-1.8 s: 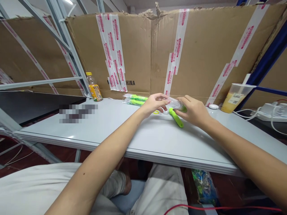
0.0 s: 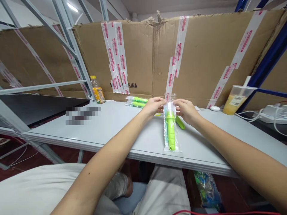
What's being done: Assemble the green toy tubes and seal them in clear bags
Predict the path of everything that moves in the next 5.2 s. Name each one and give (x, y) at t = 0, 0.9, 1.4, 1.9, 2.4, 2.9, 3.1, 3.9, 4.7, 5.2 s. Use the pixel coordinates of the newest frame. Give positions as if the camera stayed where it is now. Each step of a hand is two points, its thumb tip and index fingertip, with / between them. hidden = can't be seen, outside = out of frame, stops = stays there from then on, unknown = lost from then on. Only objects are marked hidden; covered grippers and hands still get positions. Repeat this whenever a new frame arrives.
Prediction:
green toy tube in clear bag: (171, 128) (171, 128) (172, 128) (172, 128) (173, 128) (172, 127) (171, 127) (170, 124) (151, 103) (138, 108)
left hand: (168, 102)/(167, 103) (167, 103)/(168, 101) (168, 102)/(168, 100) (168, 102)/(168, 99) (167, 103)/(168, 101) (164, 101)/(166, 102) (168, 100)/(162, 101) (170, 98)/(162, 103) (138, 89)/(138, 90) (124, 103)/(123, 102)
right hand: (172, 104)/(173, 104) (174, 105)/(174, 101) (175, 104)/(175, 99) (176, 104)/(178, 102) (176, 105)/(177, 103) (174, 102)/(176, 102) (173, 103)/(176, 101) (173, 99)/(176, 105) stops

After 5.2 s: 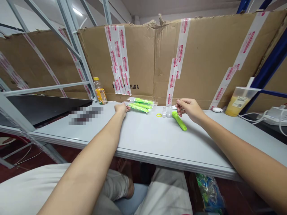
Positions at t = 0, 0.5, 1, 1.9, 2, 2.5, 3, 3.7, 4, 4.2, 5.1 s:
green toy tube: (179, 121) (179, 121) (180, 121) (177, 108) (175, 109) (171, 114) (171, 114) (171, 112) (172, 112) (177, 116) (171, 113)
small yellow ring: (159, 115) (159, 115) (159, 115) (160, 114) (160, 115) (163, 108) (165, 109) (166, 108) (167, 107) (169, 107) (166, 111)
left hand: (126, 103)/(125, 103) (133, 105)/(132, 100) (137, 110)/(141, 105) (158, 116)/(158, 117) (157, 114)/(158, 116) (162, 105)/(161, 103) (166, 107)/(164, 108) (167, 108)/(164, 110) (166, 108)/(164, 110) (168, 108)/(165, 110) (166, 109)/(167, 110)
right hand: (175, 100)/(177, 107) (180, 106)/(182, 110) (175, 118)/(177, 112) (178, 114)/(173, 109) (177, 115)/(171, 110) (170, 119)/(166, 107) (170, 119)/(166, 110) (169, 117)/(166, 111) (167, 115)/(167, 110) (167, 113)/(169, 108) (168, 119)/(168, 111)

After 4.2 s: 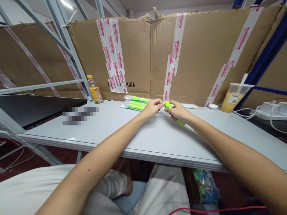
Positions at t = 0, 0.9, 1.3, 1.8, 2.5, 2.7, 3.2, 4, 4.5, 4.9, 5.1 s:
green toy tube: (174, 113) (167, 111) (167, 111) (170, 105) (172, 108) (172, 109) (174, 113) (170, 107) (170, 108) (170, 104) (168, 105)
left hand: (164, 105)/(162, 107) (162, 107)/(163, 108) (168, 106)/(166, 109) (164, 105)/(164, 108) (171, 105)/(161, 103) (171, 107)/(168, 101) (171, 112)/(170, 107) (169, 107)/(167, 104) (168, 107)/(167, 105) (170, 105)/(168, 99) (169, 103)/(169, 98)
right hand: (163, 110)/(165, 106) (164, 117)/(164, 108) (167, 116)/(167, 110) (167, 109)/(169, 102) (169, 102)/(169, 103) (169, 104)/(169, 105) (170, 105)/(169, 107) (168, 110)/(169, 108) (168, 110)/(170, 109) (167, 106)/(169, 105) (168, 103)/(169, 108)

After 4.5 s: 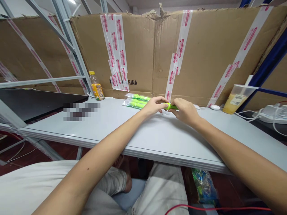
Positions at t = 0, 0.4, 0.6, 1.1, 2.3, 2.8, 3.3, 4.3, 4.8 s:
green toy tube: (172, 107) (173, 103) (171, 104) (173, 101) (173, 108) (174, 108) (175, 107) (178, 106) (176, 108)
small white tube insert: hidden hidden hidden (162, 108) (165, 103) (166, 103) (170, 104) (174, 104) (171, 106)
clear plastic cap: hidden hidden hidden (167, 110) (167, 110) (167, 110) (165, 108) (157, 100) (161, 101)
left hand: (170, 106)/(170, 104) (173, 104)/(171, 98) (172, 102)/(172, 97) (164, 96)/(164, 97) (163, 99)/(160, 99) (164, 104)/(165, 101) (167, 105)/(165, 100) (159, 99)/(154, 97) (165, 101)/(158, 99)
right hand: (170, 109)/(172, 108) (169, 106)/(172, 104) (171, 102)/(171, 107) (172, 104)/(172, 104) (172, 112)/(174, 111) (172, 112)/(172, 111) (169, 107)/(169, 105) (173, 107)/(174, 107) (170, 108)/(171, 108)

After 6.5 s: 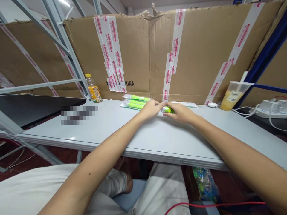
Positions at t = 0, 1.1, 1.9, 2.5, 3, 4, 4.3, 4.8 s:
left hand: (166, 103)/(160, 110) (167, 109)/(164, 110) (166, 109)/(163, 109) (164, 114)/(163, 111) stops
right hand: (164, 114)/(164, 108) (165, 117)/(166, 111) (169, 113)/(168, 104) (168, 116)/(168, 111) (168, 113)/(166, 108) (168, 115)/(165, 108) (166, 116)/(172, 115) (167, 113)/(165, 107)

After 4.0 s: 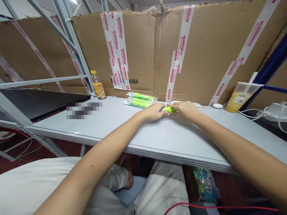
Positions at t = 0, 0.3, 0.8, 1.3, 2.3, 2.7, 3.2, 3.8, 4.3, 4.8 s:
green toy tube: (170, 110) (174, 109) (171, 109) (175, 109) (177, 114) (173, 114) (171, 111) (160, 104) (159, 102) (162, 101)
clear plastic bag with printed card: (198, 105) (198, 105) (198, 105) (198, 105) (198, 105) (181, 104) (180, 106) (179, 106) stops
left hand: (168, 112)/(167, 111) (168, 111)/(166, 108) (168, 112)/(167, 108) (169, 111)/(168, 108) (168, 117)/(166, 113) (164, 117)/(162, 113) (163, 115)/(161, 111) (154, 108)/(151, 104) (151, 106)/(150, 101) (153, 106)/(153, 99)
right hand: (171, 114)/(169, 107) (170, 115)/(176, 114) (171, 112)/(168, 106) (170, 115)/(176, 114) (178, 107)/(178, 106) (186, 108)/(187, 102) (184, 111)/(184, 103) (183, 112)/(182, 103) (181, 111)/(181, 100) (182, 110)/(180, 102)

